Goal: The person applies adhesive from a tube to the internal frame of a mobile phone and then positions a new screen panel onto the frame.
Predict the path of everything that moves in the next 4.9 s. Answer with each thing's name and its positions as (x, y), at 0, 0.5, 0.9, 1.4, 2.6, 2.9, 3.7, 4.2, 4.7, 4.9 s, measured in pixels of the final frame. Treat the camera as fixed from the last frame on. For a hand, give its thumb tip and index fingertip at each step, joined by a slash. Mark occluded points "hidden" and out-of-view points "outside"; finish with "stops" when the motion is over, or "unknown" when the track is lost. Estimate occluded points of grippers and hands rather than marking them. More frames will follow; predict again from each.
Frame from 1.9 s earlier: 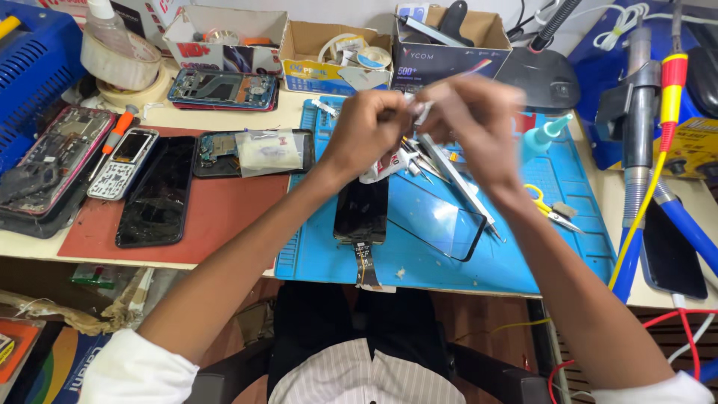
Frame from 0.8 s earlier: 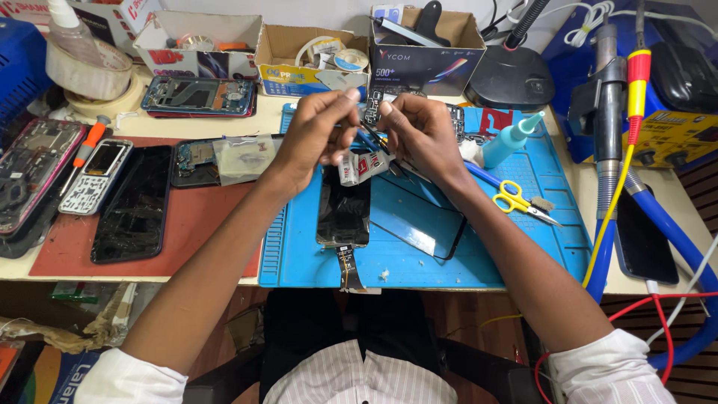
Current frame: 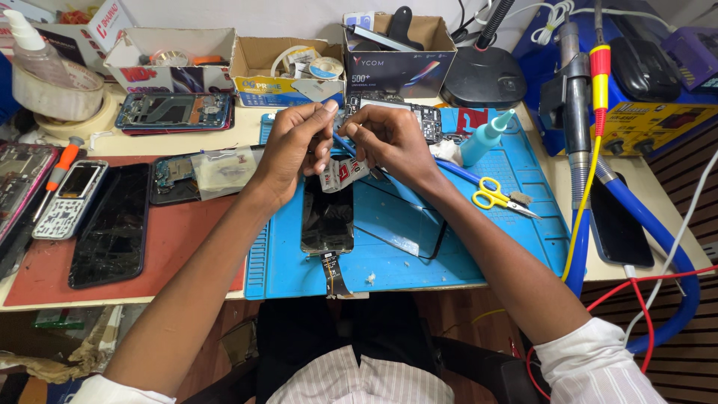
white adhesive tube with red label: (347, 172) (347, 172) (334, 172) (353, 128) (326, 141) (329, 146) (331, 151) (335, 137) (330, 145) (330, 146)
left hand: (331, 103)/(325, 137) (279, 80)/(296, 114) (313, 109)/(310, 122) (318, 112)/(322, 117) (348, 141)/(344, 128) (349, 141)/(346, 136) (350, 129)/(347, 131) (355, 124)/(350, 124) (325, 98)/(347, 124) (298, 74)/(339, 118)
right hand: (351, 129)/(345, 133) (376, 106)/(377, 122) (341, 182)/(326, 149) (357, 157)/(355, 120) (359, 125)/(356, 119) (357, 136)/(357, 124) (355, 132)/(357, 118) (359, 126)/(361, 113) (365, 129)/(363, 119) (367, 125)/(366, 119)

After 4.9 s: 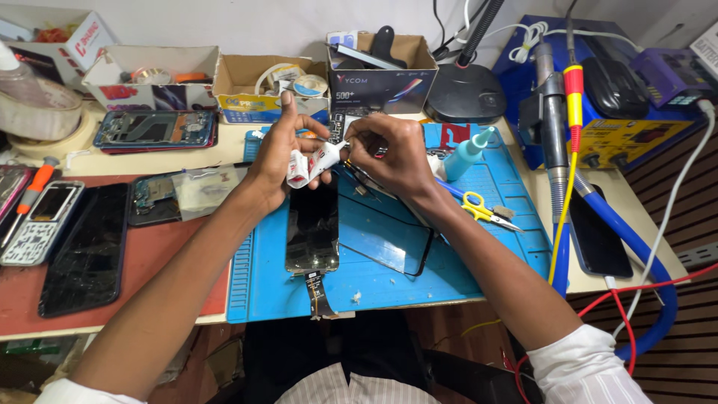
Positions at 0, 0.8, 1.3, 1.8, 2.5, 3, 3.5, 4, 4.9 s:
left hand: (284, 95)/(325, 136) (343, 151)/(337, 150) (344, 158)/(340, 151) (345, 158)/(340, 147) (348, 154)/(349, 149) (329, 138)/(333, 132) (331, 142)/(335, 138) (332, 143)/(333, 132) (331, 141)/(333, 130)
right hand: (352, 143)/(351, 138) (349, 156)/(351, 145) (351, 159)/(352, 144) (353, 145)/(350, 144) (359, 146)/(361, 141) (355, 174)/(352, 164) (369, 145)/(358, 135) (364, 116)/(381, 96) (363, 117)/(380, 99)

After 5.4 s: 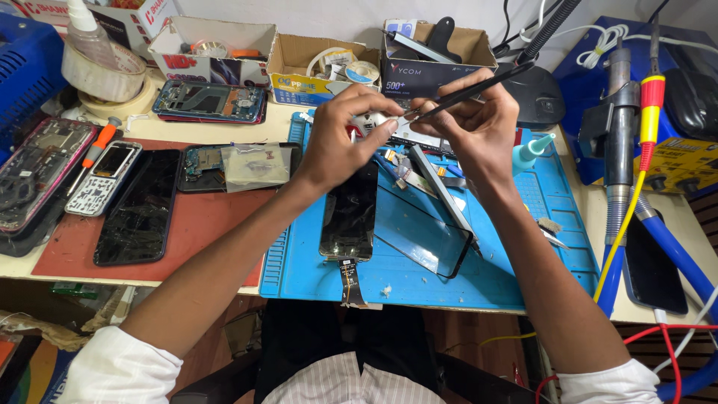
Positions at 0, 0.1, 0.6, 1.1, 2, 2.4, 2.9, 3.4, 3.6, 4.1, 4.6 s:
white adhesive tube with red label: (365, 126) (373, 132) (362, 145) (366, 151) (369, 150) (370, 150) (367, 147) (374, 146) (376, 133) (368, 117) (399, 105)
black tweezers: (466, 93) (464, 94) (460, 103) (453, 122) (450, 130) (463, 120) (468, 104) (433, 108) (423, 125) hidden hidden
left hand: (395, 127)/(398, 116) (394, 126)/(396, 115) (390, 127)/(395, 123) (385, 120)/(392, 117) (385, 120)/(394, 115) (389, 121)/(400, 112) (395, 122)/(397, 116) (388, 121)/(399, 119) (382, 123)/(395, 96) (376, 127)/(381, 79) (393, 123)/(398, 115)
right hand: (430, 105)/(445, 93) (429, 108)/(444, 97) (433, 116)/(444, 104) (413, 117)/(427, 114) (412, 116)/(429, 118) (419, 109)/(439, 110) (427, 107)/(447, 99) (443, 127)/(440, 110) (445, 137)/(433, 126) (368, 156)/(374, 136) (398, 135)/(400, 127)

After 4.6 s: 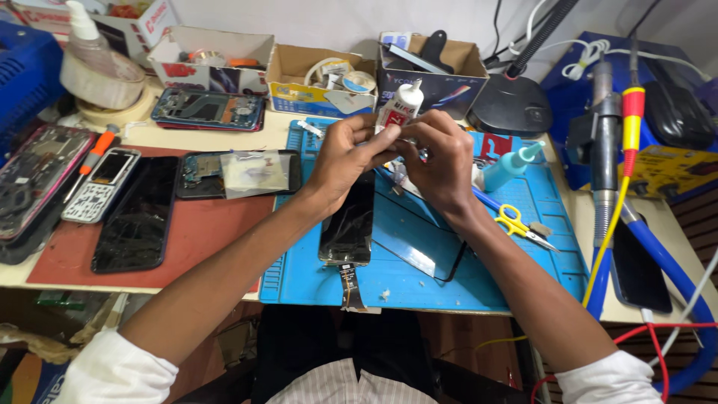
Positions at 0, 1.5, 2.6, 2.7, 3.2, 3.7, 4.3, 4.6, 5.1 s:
white adhesive tube with red label: (398, 112) (393, 103) (392, 120) (391, 120) (391, 120) (390, 121) (403, 106) (422, 92) (395, 111)
left hand: (392, 129)/(396, 122) (385, 121)/(392, 121) (384, 125)/(386, 129) (383, 127)/(385, 132) (383, 127)/(382, 136) (382, 128)/(380, 137) (361, 100)/(380, 126) (384, 166)/(338, 139) (378, 213)/(351, 137)
right hand: (397, 141)/(399, 133) (388, 139)/(390, 124) (384, 142)/(389, 131) (383, 143)/(390, 133) (384, 139)/(392, 134) (383, 139)/(389, 132) (401, 120)/(399, 107) (421, 102)/(412, 98) (399, 119)/(391, 114)

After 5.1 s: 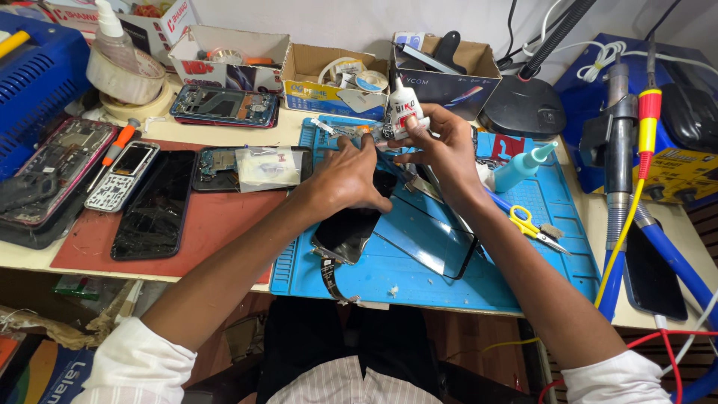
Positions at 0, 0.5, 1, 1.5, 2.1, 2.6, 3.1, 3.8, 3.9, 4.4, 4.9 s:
white adhesive tube with red label: (404, 111) (409, 123) (404, 146) (396, 180) hidden hidden hidden hidden hidden hidden (381, 183)
black phone screen panel with flex cable: (355, 217) (352, 143) (372, 143) (367, 129) (390, 140) (377, 157) (378, 159) (378, 158) (379, 161) (380, 166) (348, 127)
left hand: (385, 212)/(360, 136) (378, 118)/(379, 110) (360, 83)/(404, 80) (343, 78)/(390, 63) (375, 102)/(431, 96) (368, 99)/(421, 105) (368, 98)/(420, 98) (369, 98)/(422, 108) (372, 103)/(422, 117) (382, 117)/(419, 131) (342, 70)/(388, 67)
right hand: (408, 119)/(400, 114) (409, 141)/(411, 132) (425, 118)/(419, 105) (343, 287)/(302, 200) (357, 237)/(347, 118) (430, 110)/(470, 34) (434, 101)/(465, 51) (439, 94)/(475, 47) (422, 108)/(461, 48) (374, 147)/(428, 57) (401, 175)/(393, 149)

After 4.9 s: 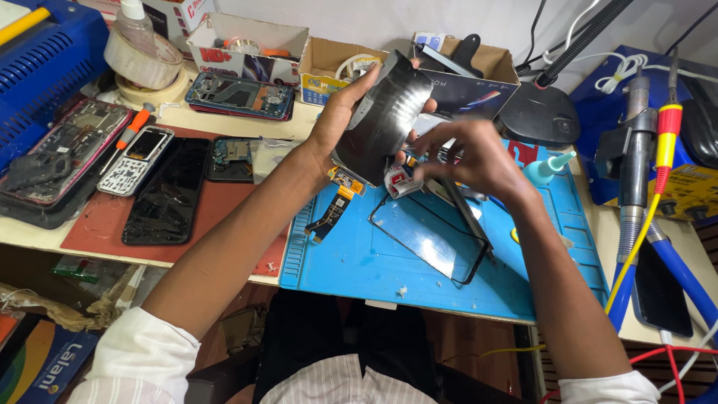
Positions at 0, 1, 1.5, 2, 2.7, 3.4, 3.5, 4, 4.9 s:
white adhesive tube with red label: (402, 180) (441, 107) (420, 97) (409, 95) (435, 92) (414, 147) (414, 147) (409, 155) (423, 145)
black phone screen panel with flex cable: (384, 119) (399, 133) (390, 130) (383, 129) (398, 145) (390, 142) (388, 139) (381, 136) (378, 141)
left hand: (373, 63)/(419, 62) (429, 141)/(426, 108) (416, 123)/(406, 100) (404, 117)/(403, 107) (412, 109)/(432, 120) (414, 125)/(414, 115) (414, 127)/(414, 115) (406, 125)/(405, 114) (372, 86)/(414, 118)
right hand: (422, 172)/(416, 146) (431, 137)/(436, 124) (418, 129)/(416, 111) (413, 122)/(437, 109) (438, 109)/(435, 107) (426, 128)/(432, 110) (426, 127)/(434, 115) (414, 144)/(409, 133) (432, 136)/(426, 137)

